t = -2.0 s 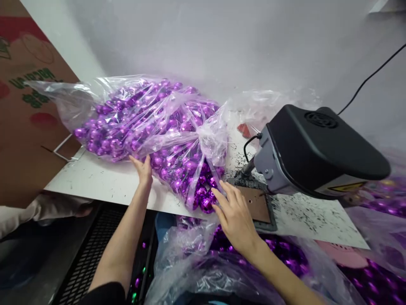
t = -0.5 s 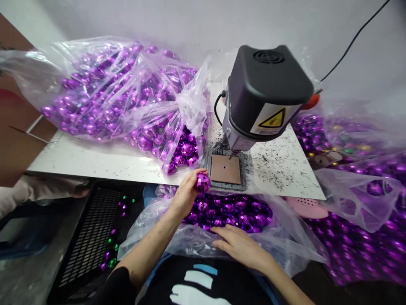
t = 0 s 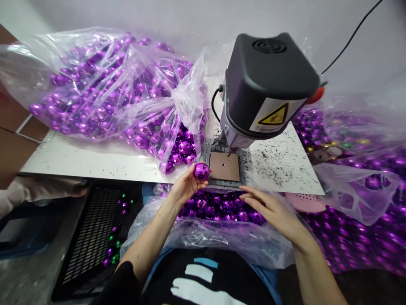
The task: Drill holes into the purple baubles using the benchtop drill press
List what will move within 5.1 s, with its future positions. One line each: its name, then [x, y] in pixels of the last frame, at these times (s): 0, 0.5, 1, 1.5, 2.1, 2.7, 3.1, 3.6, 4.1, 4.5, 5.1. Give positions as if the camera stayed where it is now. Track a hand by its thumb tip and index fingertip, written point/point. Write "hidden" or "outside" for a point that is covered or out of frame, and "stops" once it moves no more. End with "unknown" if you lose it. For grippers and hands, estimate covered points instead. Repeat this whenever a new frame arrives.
red-knobbed drill press lever: [316, 94] [316, 94] [316, 94] [316, 94] [316, 94] [316, 94] [316, 94] [316, 94] [315, 94] [320, 92] [300, 159]
purple faceted bauble: [202, 172] [211, 182] [192, 178] [203, 228] [205, 214] [217, 163] [223, 161] [227, 163] stops
left hand: [198, 165]/[206, 167] [208, 173]/[216, 177] [199, 180]/[195, 169] [208, 227]/[210, 225] [210, 224]/[213, 211] [217, 159]/[216, 158] [224, 168]/[224, 154] [231, 165]/[227, 155] stops
right hand: [244, 199]/[237, 189] [208, 188]/[207, 171] [201, 207]/[199, 197] [217, 198]/[213, 203] [220, 197]/[217, 204] [228, 205]/[224, 204] [228, 207]/[223, 207] [272, 184]/[261, 177] [324, 67]/[303, 86] [296, 76]/[296, 103] [284, 150]/[282, 147]

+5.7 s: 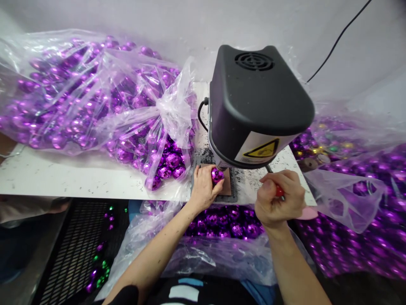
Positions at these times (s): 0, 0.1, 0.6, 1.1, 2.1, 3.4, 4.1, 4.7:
red-knobbed drill press lever: [278, 191] [277, 191] [263, 190] [309, 115] [307, 115] [310, 113] [294, 179] [281, 188]
purple faceted bauble: hidden hidden hidden hidden [176, 162] [214, 174] [217, 176] [218, 175]
left hand: [220, 179]/[217, 169] [220, 179]/[217, 169] [220, 179]/[216, 168] [221, 186]/[215, 173] [173, 163]/[178, 152] [221, 180]/[216, 167] stops
right hand: [261, 180]/[262, 179] [259, 181]/[259, 179] [252, 182]/[252, 179] [297, 96]/[291, 117] [292, 95]/[291, 116] [301, 92]/[290, 115] [273, 168]/[281, 165] [262, 178]/[271, 173]

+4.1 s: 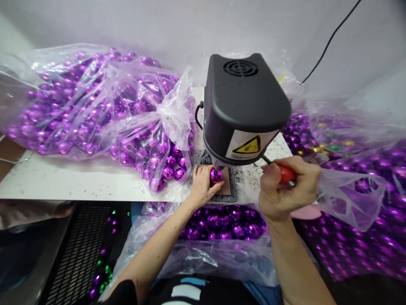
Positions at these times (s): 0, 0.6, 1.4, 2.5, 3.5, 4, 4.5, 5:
red-knobbed drill press lever: [285, 175] [275, 184] hidden [300, 128] [295, 114] [296, 114] [296, 114] [285, 174]
purple faceted bauble: hidden hidden hidden hidden [196, 182] [214, 177] stops
left hand: [221, 181]/[216, 170] [222, 181]/[217, 169] [222, 181]/[216, 169] [194, 192]/[193, 177] [197, 179]/[200, 172] [219, 182]/[215, 169] stops
right hand: [265, 165]/[273, 162] [257, 176]/[265, 170] unknown

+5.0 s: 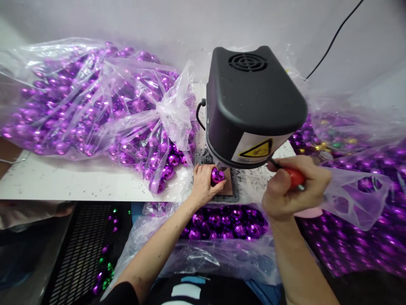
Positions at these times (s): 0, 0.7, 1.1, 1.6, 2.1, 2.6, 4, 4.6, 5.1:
red-knobbed drill press lever: [292, 177] [278, 188] [276, 189] [314, 143] [311, 131] [312, 130] [310, 117] [285, 184] [280, 187]
purple faceted bauble: hidden hidden hidden hidden [165, 175] [165, 181] [216, 176] stops
left hand: [222, 180]/[217, 170] [222, 180]/[217, 169] [223, 180]/[217, 170] [223, 182]/[217, 170] [172, 191]/[174, 183] [172, 184]/[163, 171] [223, 178]/[215, 171] stops
right hand: [272, 169]/[279, 161] [262, 180]/[269, 175] [261, 182]/[268, 178] [296, 133]/[287, 136] [308, 113]/[290, 127] [309, 116]/[290, 126] [305, 104]/[285, 115] [268, 177]/[274, 170] [266, 181]/[267, 174]

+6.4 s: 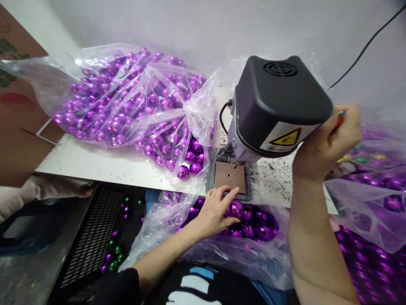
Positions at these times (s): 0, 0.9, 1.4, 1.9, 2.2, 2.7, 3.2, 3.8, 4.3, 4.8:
red-knobbed drill press lever: [338, 121] [333, 114] [333, 113] [334, 113] [334, 114] [335, 113] [310, 175] [298, 182] [284, 185] [334, 120]
purple faceted bauble: [183, 172] [192, 172] [218, 179] [225, 171] [230, 169] [232, 173] [232, 173] [233, 173] [232, 172] [232, 179]
left hand: [236, 215]/[237, 189] [185, 168]/[194, 163] [223, 183]/[219, 173] [227, 167]/[225, 163] [231, 173]/[230, 162] [235, 178]/[232, 166] [235, 178]/[232, 166] [236, 178]/[232, 167] [237, 179]/[233, 166] [237, 188]/[234, 172]
right hand: [344, 105]/[319, 124] [333, 97]/[316, 118] [338, 98]/[316, 120] [339, 98]/[314, 117] [339, 97]/[314, 116] [338, 97]/[313, 116] [292, 167]/[296, 164] [281, 176]/[289, 167] [270, 176]/[271, 171] [335, 103]/[313, 122]

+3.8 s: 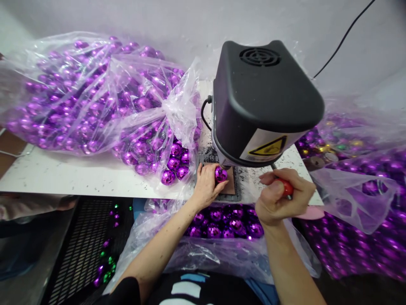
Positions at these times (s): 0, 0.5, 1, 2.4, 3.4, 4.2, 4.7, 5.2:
red-knobbed drill press lever: [285, 188] [272, 188] [323, 119] [320, 112] [322, 111] [291, 186] [282, 188] [264, 183]
purple faceted bauble: [183, 173] [183, 173] [183, 173] [208, 176] [220, 173] stops
left hand: [225, 180]/[221, 168] [226, 180]/[221, 167] [226, 190]/[222, 174] [212, 174]/[211, 172] [226, 177]/[221, 168] stops
right hand: [268, 180]/[275, 172] [257, 179]/[258, 173] [324, 101]/[299, 120] [325, 91]/[300, 115] [326, 91]/[296, 112] [275, 176]/[282, 169] [268, 181]/[276, 173] [256, 179]/[261, 173]

